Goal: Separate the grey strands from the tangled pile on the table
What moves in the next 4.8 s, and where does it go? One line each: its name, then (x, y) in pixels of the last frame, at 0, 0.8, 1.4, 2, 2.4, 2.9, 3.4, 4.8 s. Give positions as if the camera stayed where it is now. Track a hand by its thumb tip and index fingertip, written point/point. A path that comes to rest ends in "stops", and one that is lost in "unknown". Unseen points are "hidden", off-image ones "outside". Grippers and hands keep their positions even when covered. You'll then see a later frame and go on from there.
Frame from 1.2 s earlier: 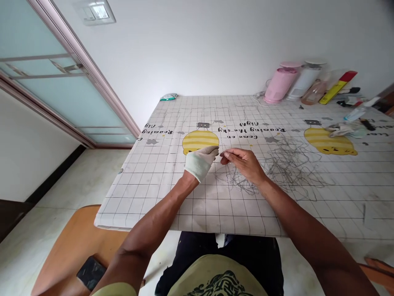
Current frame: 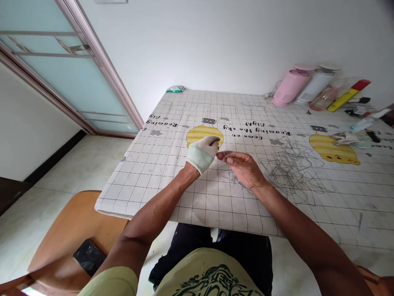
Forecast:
thin grey wire strand: (218, 153) (223, 156) (222, 158) (228, 153) (226, 153) (227, 152) (228, 154) (204, 119)
left hand: (214, 142)/(221, 141) (214, 144)/(219, 146) (216, 148)/(218, 152) (205, 128)/(211, 130) (212, 146)/(217, 143) (213, 145)/(214, 136) (209, 144)/(215, 140) (218, 165)/(214, 169)
right hand: (228, 159)/(225, 158) (229, 161)/(228, 166) (226, 162)/(224, 167) (238, 153)/(232, 156) (236, 154)/(230, 157) (238, 152)/(233, 155) (242, 149)/(231, 157) (202, 122)/(205, 127)

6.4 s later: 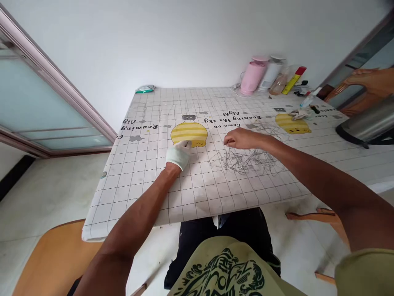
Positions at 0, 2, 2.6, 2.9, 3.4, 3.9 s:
thin grey wire strand: (224, 146) (215, 136) (213, 143) (212, 143) (209, 146) (212, 142)
right hand: (227, 145)/(225, 148) (224, 131)/(219, 131) (219, 139)/(215, 143) (219, 141)/(215, 144) (221, 144)/(220, 151) (221, 146)/(219, 151)

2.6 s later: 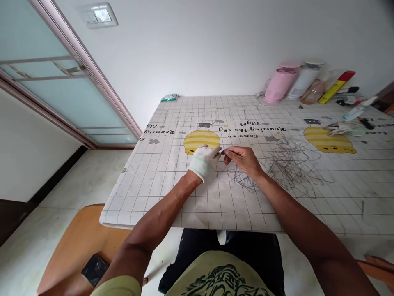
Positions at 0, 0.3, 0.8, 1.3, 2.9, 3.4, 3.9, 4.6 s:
thin grey wire strand: (221, 153) (220, 153) (216, 156) (219, 153) (232, 148) (222, 131) (212, 126) (202, 121)
left hand: (219, 154)/(221, 154) (214, 151)/(216, 153) (213, 149)/(217, 147) (209, 146)/(214, 144) unknown
right hand: (226, 150)/(222, 154) (225, 153)/(222, 155) (226, 156)/(225, 163) (225, 158)/(224, 163) (235, 150)/(233, 153) (224, 133)/(224, 137) unknown

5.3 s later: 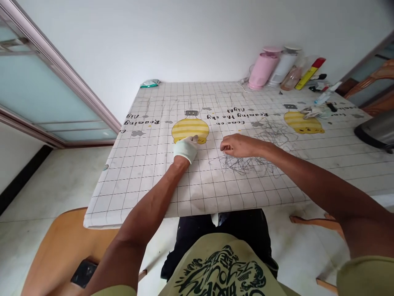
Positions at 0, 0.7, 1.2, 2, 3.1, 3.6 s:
thin grey wire strand: (222, 150) (222, 137) (222, 139) (212, 143) (211, 144) (213, 148)
left hand: (196, 136)/(197, 145) (201, 136)/(203, 144) (204, 134)/(208, 134) (203, 132)/(205, 137) (204, 136)/(206, 139) (203, 141)/(205, 144)
right hand: (225, 152)/(225, 154) (226, 140)/(227, 143) (222, 136)/(227, 136) (218, 142)/(219, 142) (222, 141)/(219, 145) (224, 142)/(227, 153)

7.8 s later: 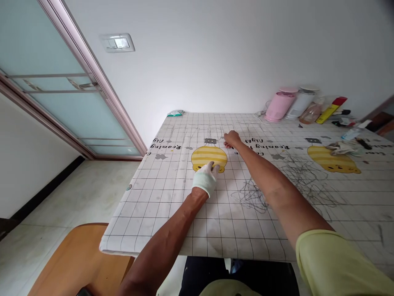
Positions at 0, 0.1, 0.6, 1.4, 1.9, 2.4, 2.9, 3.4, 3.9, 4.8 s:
thin grey wire strand: hidden hidden hidden (277, 170) (297, 166) (282, 160) (244, 166) (243, 165) (232, 167) (226, 178)
left hand: (217, 166)/(215, 164) (216, 165)/(214, 163) (214, 164)/(214, 164) (214, 165)/(213, 165) (215, 166)/(213, 163) (224, 169)/(225, 167) (229, 168)/(231, 169) (228, 165)/(232, 171) (219, 159)/(226, 166) (221, 161)/(220, 168)
right hand: (222, 134)/(224, 137) (224, 135)/(226, 138) (255, 161)/(259, 163) (280, 172)/(282, 174) (300, 165)/(301, 165) (285, 161)/(283, 161) (249, 165)/(246, 168) (248, 161)/(244, 163) (239, 169)/(235, 169) (243, 174)/(238, 181)

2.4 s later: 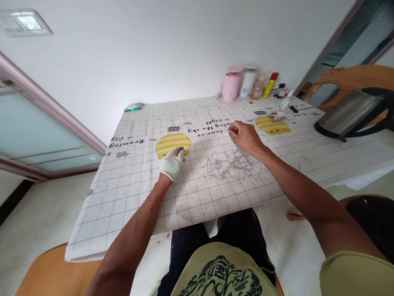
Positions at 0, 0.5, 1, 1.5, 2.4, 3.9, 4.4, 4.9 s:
thin grey wire strand: (228, 132) (198, 144) (197, 143) (189, 147) (181, 157) (185, 159) (188, 153) (187, 154)
left hand: (183, 150)/(185, 149) (184, 148)/(189, 149) (182, 146)/(190, 151) (174, 141)/(184, 148) (174, 143)/(177, 150) (179, 148)/(175, 159) (156, 135)/(171, 146) (178, 147)/(181, 149)
right hand: (231, 132)/(230, 133) (202, 142)/(201, 145) (200, 138)/(199, 141) (195, 147)/(192, 149) (193, 149)/(190, 156) unknown

